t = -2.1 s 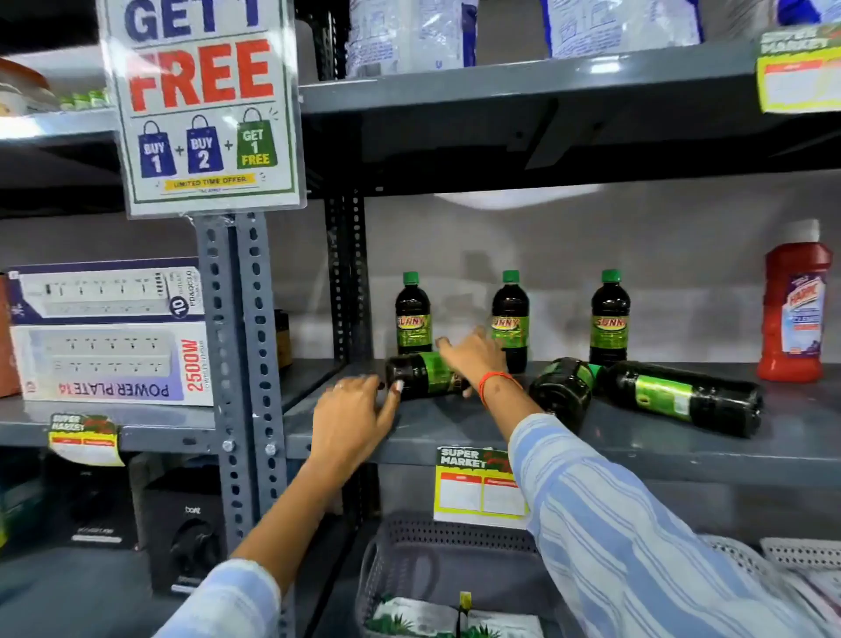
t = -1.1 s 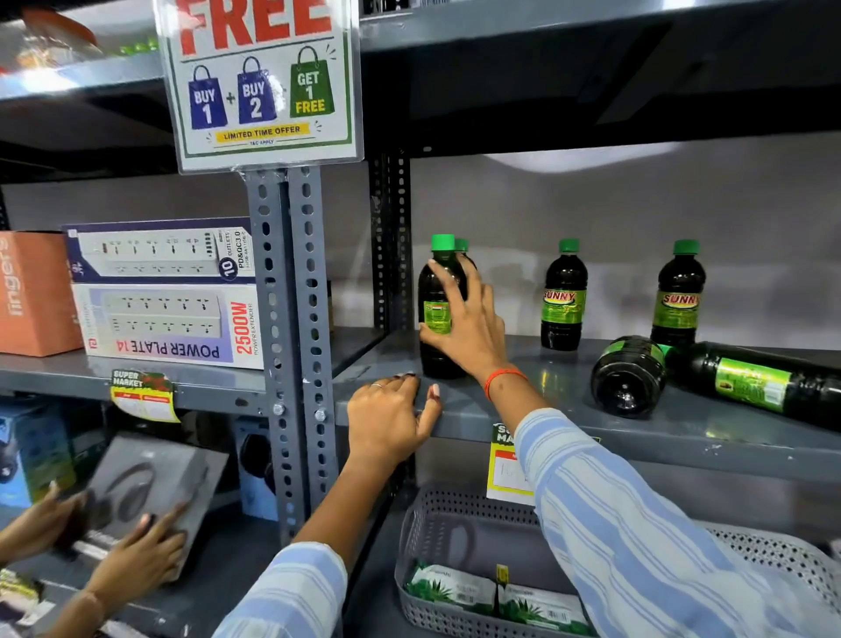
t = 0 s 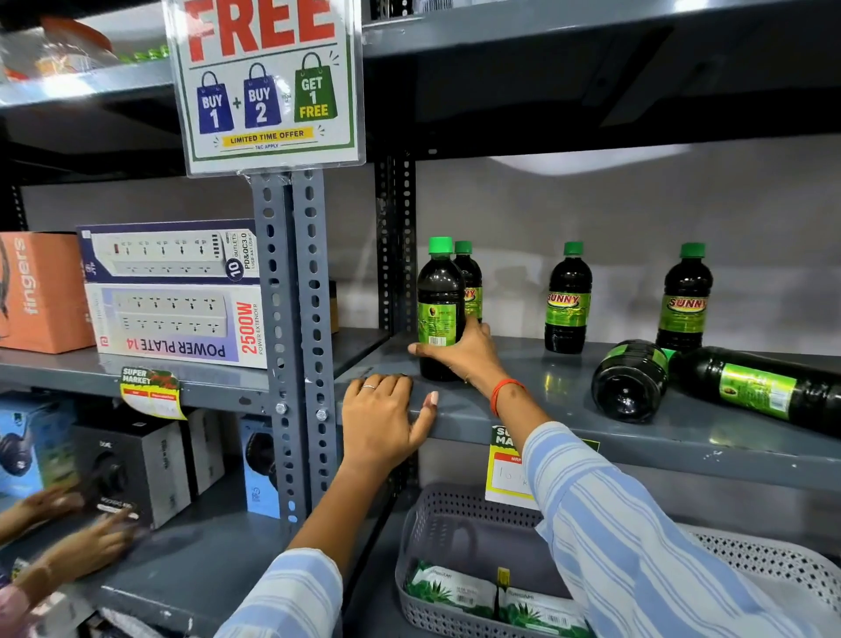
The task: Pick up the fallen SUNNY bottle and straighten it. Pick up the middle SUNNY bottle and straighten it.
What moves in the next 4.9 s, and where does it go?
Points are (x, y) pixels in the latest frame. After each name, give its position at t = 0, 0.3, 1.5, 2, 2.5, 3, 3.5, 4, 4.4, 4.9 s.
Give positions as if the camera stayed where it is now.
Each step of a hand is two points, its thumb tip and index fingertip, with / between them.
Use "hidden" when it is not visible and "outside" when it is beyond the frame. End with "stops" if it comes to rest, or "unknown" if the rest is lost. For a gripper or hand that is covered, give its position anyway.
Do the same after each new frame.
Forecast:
dark SUNNY bottle with green cap: (440, 313) (446, 311) (417, 320) stops
dark SUNNY bottle with green cap: (631, 379) (631, 379) (631, 379) (629, 385) (598, 322) (594, 322) (585, 322) (584, 321) (580, 327) (579, 329)
left hand: (428, 391)/(401, 401) (428, 392)/(395, 395) (457, 393)/(406, 336) (588, 417)/(540, 381) (595, 415)/(538, 420) (592, 413)/(539, 416) (587, 412)/(534, 407) (588, 412)/(536, 397) (588, 405)/(541, 338) (720, 420)/(669, 386)
right hand: (415, 348)/(452, 324) (421, 342)/(463, 315) (437, 327)/(461, 311) (589, 362)/(620, 371) (562, 342)/(648, 283) (555, 351)/(627, 315) (561, 358)/(594, 325) (564, 364)/(579, 338) (561, 367)/(569, 344) (750, 409)/(790, 374)

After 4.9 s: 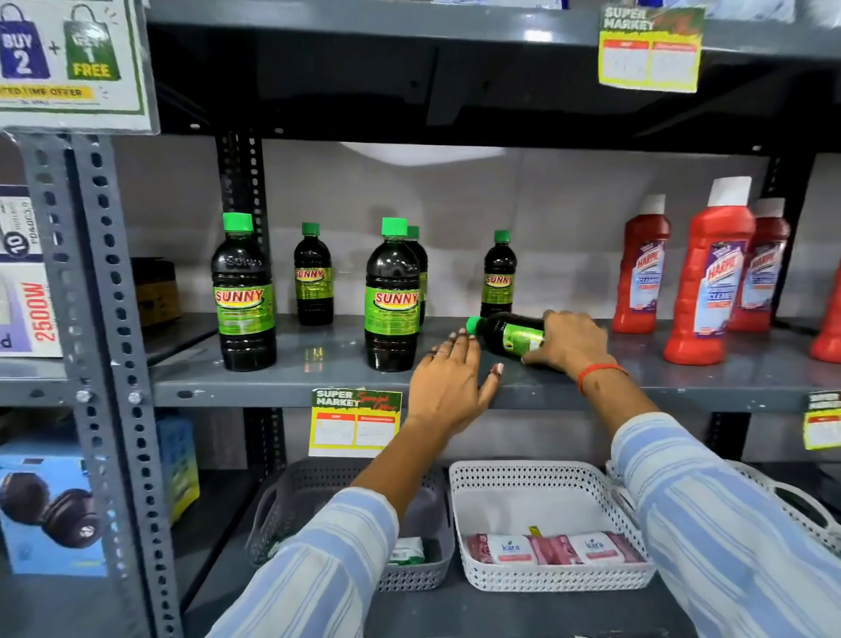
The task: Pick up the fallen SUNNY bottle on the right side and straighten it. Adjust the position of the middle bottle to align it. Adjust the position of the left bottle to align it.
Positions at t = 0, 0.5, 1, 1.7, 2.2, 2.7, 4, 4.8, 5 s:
dark SUNNY bottle with green cap: (393, 300) (393, 300) (393, 300) (393, 300) (393, 300) (393, 300) (415, 301) stops
dark SUNNY bottle with green cap: (532, 341) (527, 296) (530, 298) (524, 299) (522, 305) (553, 305) stops
left hand: (495, 367)/(468, 344) (500, 365)/(463, 381) (500, 364)/(464, 379) (499, 363)/(464, 377) (512, 348)/(486, 349) (550, 350)/(527, 339) (409, 344)/(405, 326) (269, 344)/(226, 320) (265, 346)/(244, 332)
right hand: (523, 358)/(550, 330) (512, 312)/(538, 311) (510, 337)/(548, 306) (498, 339)/(512, 317) (527, 337)/(522, 339) (561, 352)/(553, 352) (415, 347)/(418, 324) (278, 326)/(286, 321) (264, 325)/(261, 334)

